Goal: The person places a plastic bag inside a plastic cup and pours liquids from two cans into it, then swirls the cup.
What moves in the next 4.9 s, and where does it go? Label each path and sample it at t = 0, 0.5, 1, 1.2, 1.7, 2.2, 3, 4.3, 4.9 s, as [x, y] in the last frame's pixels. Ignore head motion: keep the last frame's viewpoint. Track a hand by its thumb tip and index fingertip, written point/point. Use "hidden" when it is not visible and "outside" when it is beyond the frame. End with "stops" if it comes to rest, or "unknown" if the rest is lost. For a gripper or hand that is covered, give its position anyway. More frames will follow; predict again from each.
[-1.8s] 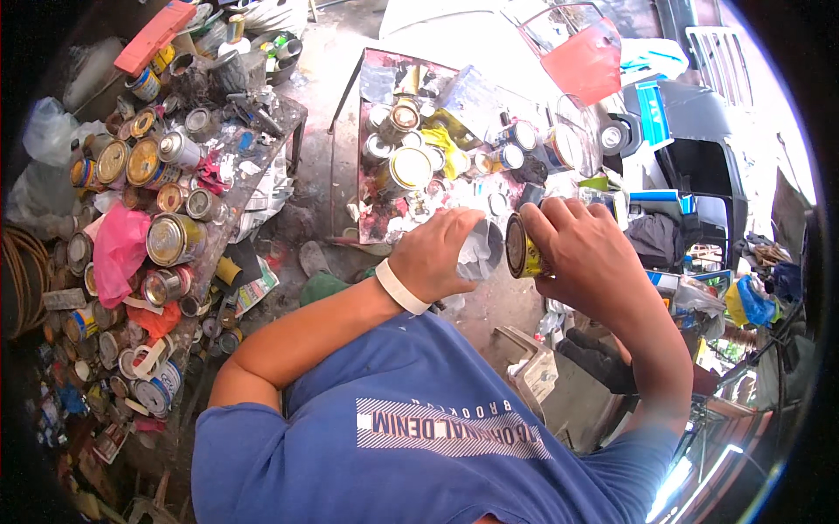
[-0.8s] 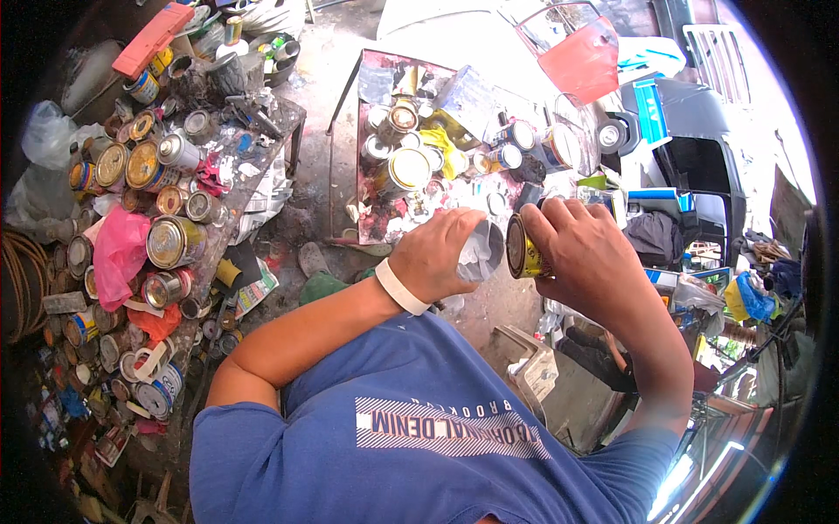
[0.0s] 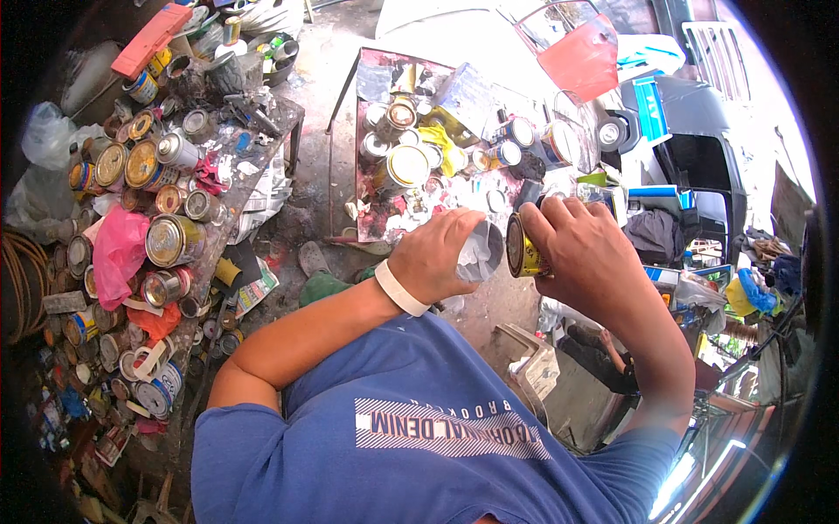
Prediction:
translucent grey plastic cup: [478, 250] [473, 247] [459, 238] [462, 246] [480, 256] [484, 255] [485, 260] [461, 245] [441, 232]
thin white plastic bag liner: [471, 254] [468, 250] [453, 241] [456, 247] [474, 258] [477, 259] [480, 263] [457, 245] [438, 233]
small yellow-labelled metal can: [527, 245] [528, 242] [527, 256] [547, 258] [534, 253] [531, 250] [533, 256] [519, 251] [546, 264]
left hand: [474, 280]/[482, 217] [470, 278]/[479, 211] [453, 270]/[463, 203] [458, 274]/[466, 208] [473, 282]/[483, 219] [476, 284]/[488, 221] [480, 287]/[493, 226] [459, 273]/[469, 207] [440, 259]/[448, 194]
right hand: [550, 274]/[535, 215] [543, 270]/[540, 213] [504, 282]/[542, 224] [534, 290]/[564, 221] [553, 283]/[545, 225] [559, 261]/[546, 225] [559, 268]/[544, 227] [518, 284]/[538, 230] [521, 287]/[560, 244]

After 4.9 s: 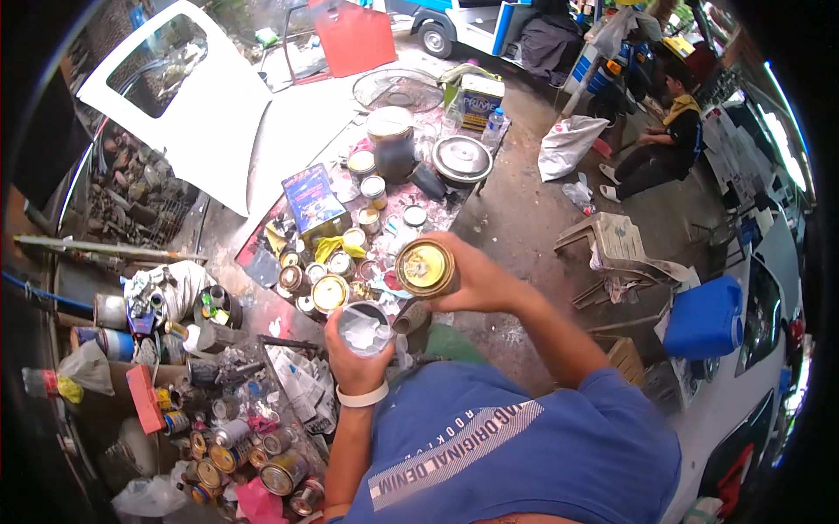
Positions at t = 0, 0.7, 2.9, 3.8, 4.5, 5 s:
translucent grey plastic cup: [364, 329] [384, 316] [381, 323] [363, 406] [390, 356] [375, 338]
thin white plastic bag liner: [363, 331] [384, 320] [381, 327] [367, 403] [393, 356] [381, 340]
small yellow-labelled metal can: [426, 269] [391, 287] [399, 294] [380, 239] [374, 235] [376, 232]
left hand: [388, 337]/[336, 311] [408, 329]/[351, 301] [409, 334]/[356, 305] [383, 388]/[333, 412] [409, 343]/[363, 362] [398, 330]/[352, 344]
right hand: [429, 306]/[418, 240] [436, 288]/[373, 264] [429, 309]/[387, 269] [384, 253]/[380, 221] [380, 248]/[372, 219] [372, 275]/[361, 263]

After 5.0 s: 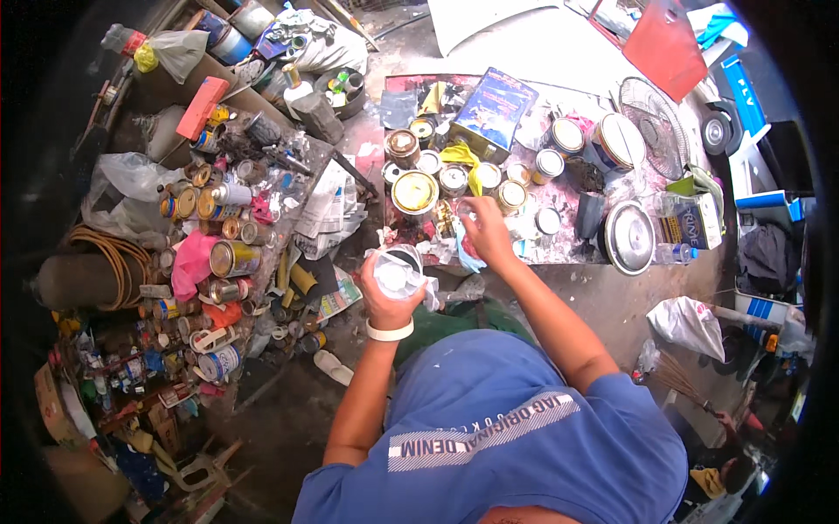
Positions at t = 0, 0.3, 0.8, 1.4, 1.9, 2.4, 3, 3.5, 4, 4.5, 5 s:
translucent grey plastic cup: [397, 270] [385, 284] [376, 289] [400, 284] [427, 252] [380, 262] [399, 229] stops
thin white plastic bag liner: [399, 276] [387, 290] [376, 299] [396, 293] [430, 257] [378, 268] [397, 233] [399, 234] stops
small round can lid: [416, 191] [419, 191] [513, 190] stops
left hand: [420, 284]/[375, 254] [410, 299]/[363, 267] [404, 304]/[355, 274] [424, 299]/[375, 267] [450, 260]/[410, 235] [401, 268]/[361, 246] [418, 237]/[380, 215] [420, 246]/[381, 213] [389, 239]/[389, 217] [391, 224]/[391, 220] [389, 221]/[390, 219]
right hand: [462, 220]/[467, 202] [424, 192]/[430, 185] [514, 185]/[520, 185] [510, 192]/[532, 177] [461, 259]/[456, 252] [407, 291]/[406, 261] [432, 246]/[420, 229] [416, 244]/[422, 227] [417, 244]/[429, 234] [420, 243]/[426, 236] [425, 242]/[425, 232]

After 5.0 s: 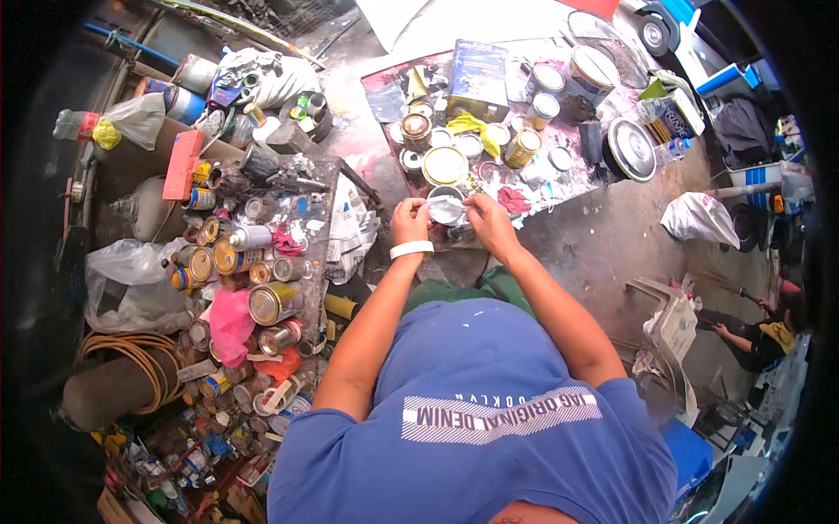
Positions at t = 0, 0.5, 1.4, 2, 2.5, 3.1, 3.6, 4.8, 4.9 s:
thin white plastic bag liner: [446, 210] [442, 211] [445, 206] [444, 209] [470, 196] [497, 170] [500, 175] hidden hidden
left hand: [425, 205]/[424, 204] [422, 204]/[420, 201] [428, 204]/[428, 200] [429, 208]/[428, 204] [454, 194]/[455, 189] [484, 160]/[484, 160] [522, 230]/[516, 232] [487, 320]/[480, 317] [448, 382]/[438, 377]
right hand: [472, 211]/[468, 202] [454, 226]/[460, 210] [461, 200]/[465, 195] [458, 205]/[463, 203] [486, 195]/[489, 190] [509, 167]/[510, 164] [507, 187]/[493, 165] [477, 276]/[460, 273] [486, 278]/[470, 275]

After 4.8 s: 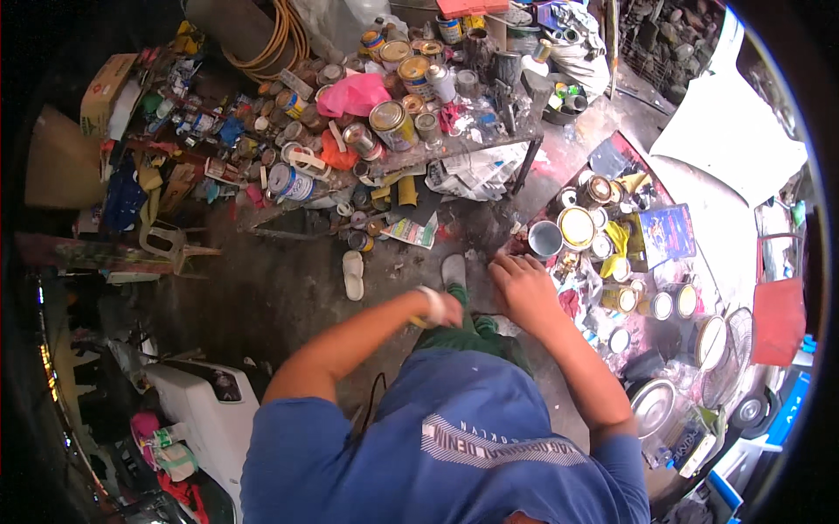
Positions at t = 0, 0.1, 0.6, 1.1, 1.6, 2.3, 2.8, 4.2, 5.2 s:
paint spray gun with metal cup: hidden hidden hidden hidden hidden hidden hidden [309, 236] [300, 253]
left hand: [450, 326]/[449, 320] [376, 313]/[378, 303] [391, 291]/[394, 304] [400, 268]/[404, 271] [389, 269]/[385, 273] [358, 316]/[362, 329] [320, 353]/[325, 355] [312, 244]/[311, 244] [295, 258]/[288, 254]
right hand: [497, 288]/[493, 272] [498, 298]/[494, 282] [459, 276]/[460, 263] [438, 269]/[446, 262] [481, 327]/[487, 325] [446, 412]/[451, 408] [448, 379]/[452, 375] [330, 282]/[351, 263] [324, 284]/[339, 267]

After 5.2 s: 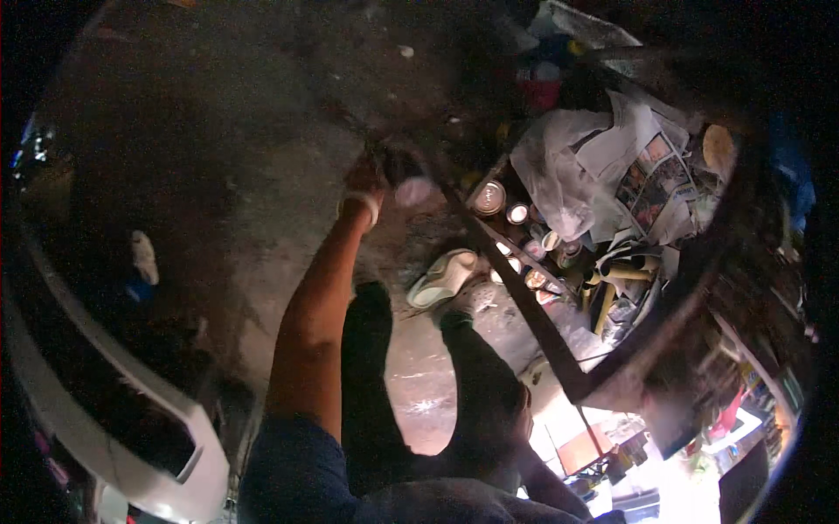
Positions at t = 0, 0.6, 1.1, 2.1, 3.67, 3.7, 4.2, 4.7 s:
paint spray gun with metal cup: [400, 183] [384, 423] [512, 470] outside [624, 504] [624, 505] [621, 494] [616, 505]
left hand: [381, 182]/[367, 154] [356, 421]/[364, 384] [507, 476]/[529, 459] outside [588, 497]/[593, 483] [589, 498]/[594, 483] [629, 511]/[638, 512] [623, 512]/[621, 515]
right hand: [494, 402]/[522, 383] [501, 477]/[513, 444] [474, 484]/[474, 474] outside/[527, 523] [616, 511]/[612, 505] [616, 511]/[612, 506] [611, 500]/[607, 497] [603, 500]/[604, 497]

